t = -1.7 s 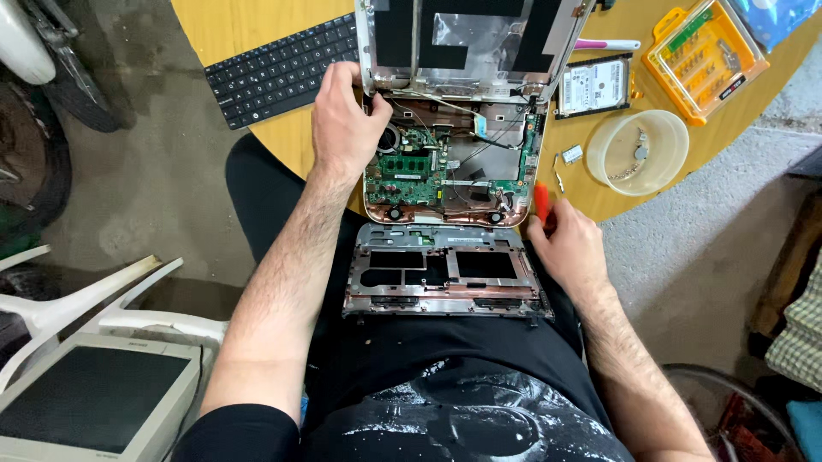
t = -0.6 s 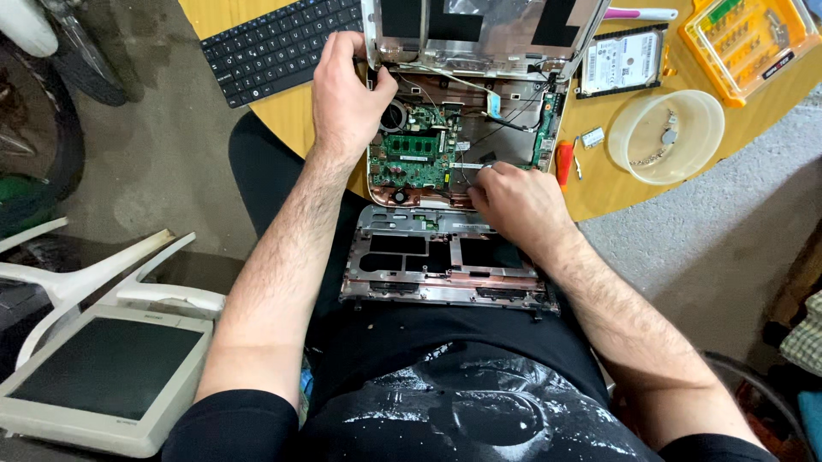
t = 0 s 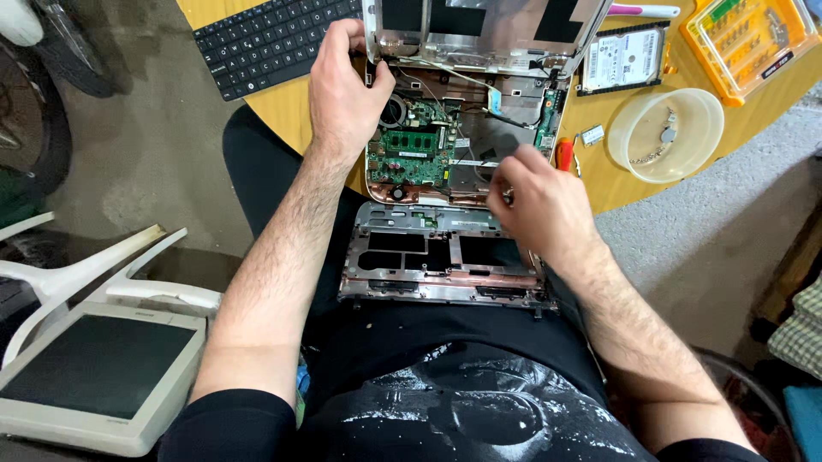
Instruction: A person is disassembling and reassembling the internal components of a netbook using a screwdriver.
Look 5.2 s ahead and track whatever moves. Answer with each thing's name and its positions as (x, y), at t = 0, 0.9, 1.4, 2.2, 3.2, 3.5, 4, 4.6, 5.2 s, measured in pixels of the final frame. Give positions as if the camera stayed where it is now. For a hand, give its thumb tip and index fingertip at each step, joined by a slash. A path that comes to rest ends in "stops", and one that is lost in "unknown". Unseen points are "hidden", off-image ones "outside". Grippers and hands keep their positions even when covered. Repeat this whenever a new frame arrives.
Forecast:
left hand: (379, 67)/(366, 36) (378, 64)/(368, 45) (377, 63)/(366, 50) (376, 71)/(361, 43) (373, 156)/(373, 152) (407, 176)/(420, 165) (436, 147)/(456, 129) (435, 149)/(458, 123) (447, 148)/(460, 123)
right hand: (494, 181)/(509, 186) (556, 85)/(568, 92) (547, 66)/(557, 69) (541, 212)/(565, 237) (473, 141)/(471, 126) (467, 131)/(468, 120) (470, 129)/(469, 124) (464, 129)/(462, 121) (461, 129)/(460, 123)

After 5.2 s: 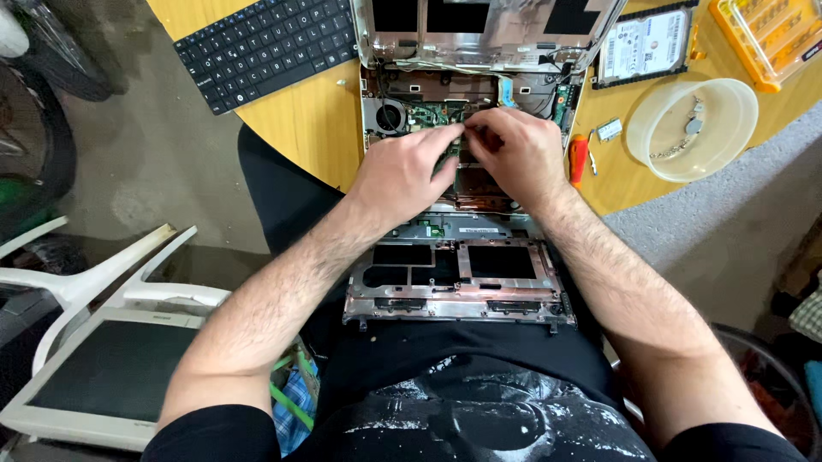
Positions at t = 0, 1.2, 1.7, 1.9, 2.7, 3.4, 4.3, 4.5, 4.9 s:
left hand: (451, 156)/(464, 128) (398, 136)/(403, 132) (361, 115)/(349, 89) (363, 113)/(357, 90) stops

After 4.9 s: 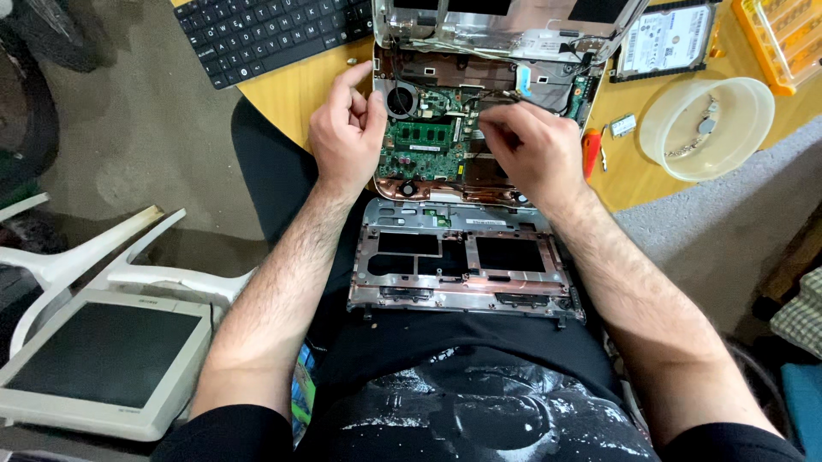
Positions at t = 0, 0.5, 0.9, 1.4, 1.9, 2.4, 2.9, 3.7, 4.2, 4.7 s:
red and orange screwdriver: (591, 153) (591, 153) (607, 164) (537, 146) stops
right hand: (486, 119)/(485, 123) (582, 185)/(601, 180) (598, 190)/(614, 189) (504, 144)/(518, 139) (508, 129)/(519, 137) stops

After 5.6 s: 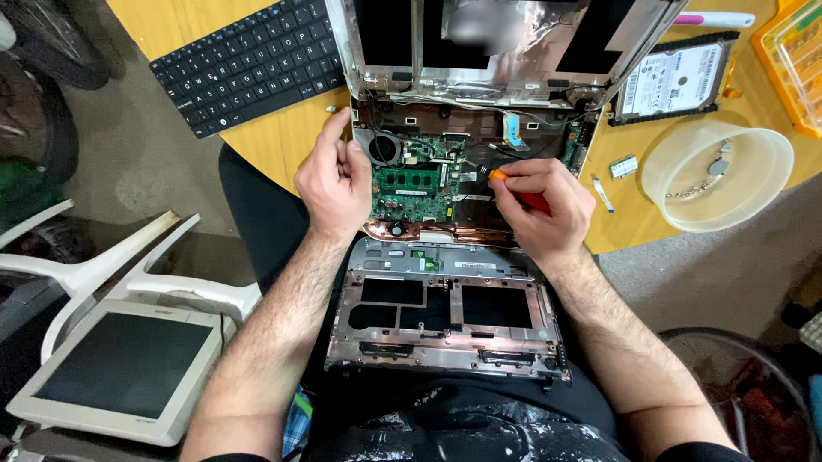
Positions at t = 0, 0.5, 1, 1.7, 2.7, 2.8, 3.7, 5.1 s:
red and orange screwdriver: (521, 193) (520, 192) (520, 195) (520, 196) (520, 192) (520, 193) (522, 196) (584, 199)
right hand: (494, 174)/(505, 185) (492, 173)/(501, 184) (490, 175)/(502, 189) (491, 177)/(502, 190) (490, 175)/(502, 186) (490, 175)/(503, 187) (493, 175)/(504, 188) (579, 202)/(588, 211)

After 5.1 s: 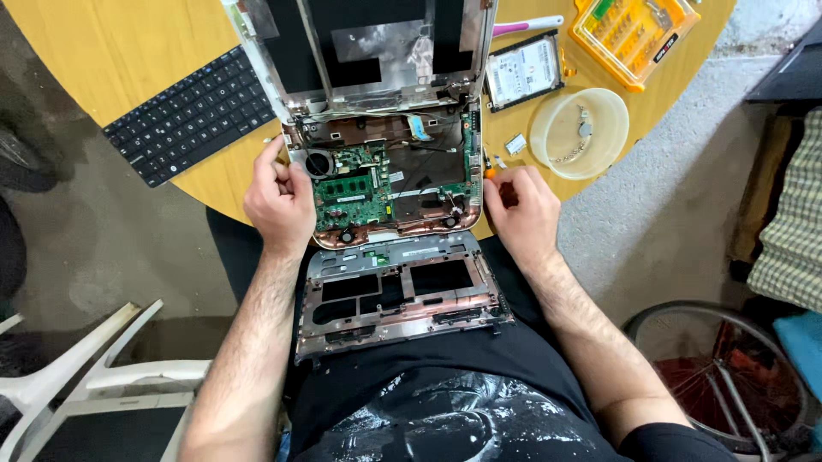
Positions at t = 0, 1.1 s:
left hand: (291, 165)/(281, 142) (289, 181)/(271, 159)
right hand: (488, 178)/(496, 183) (465, 191)/(490, 210)

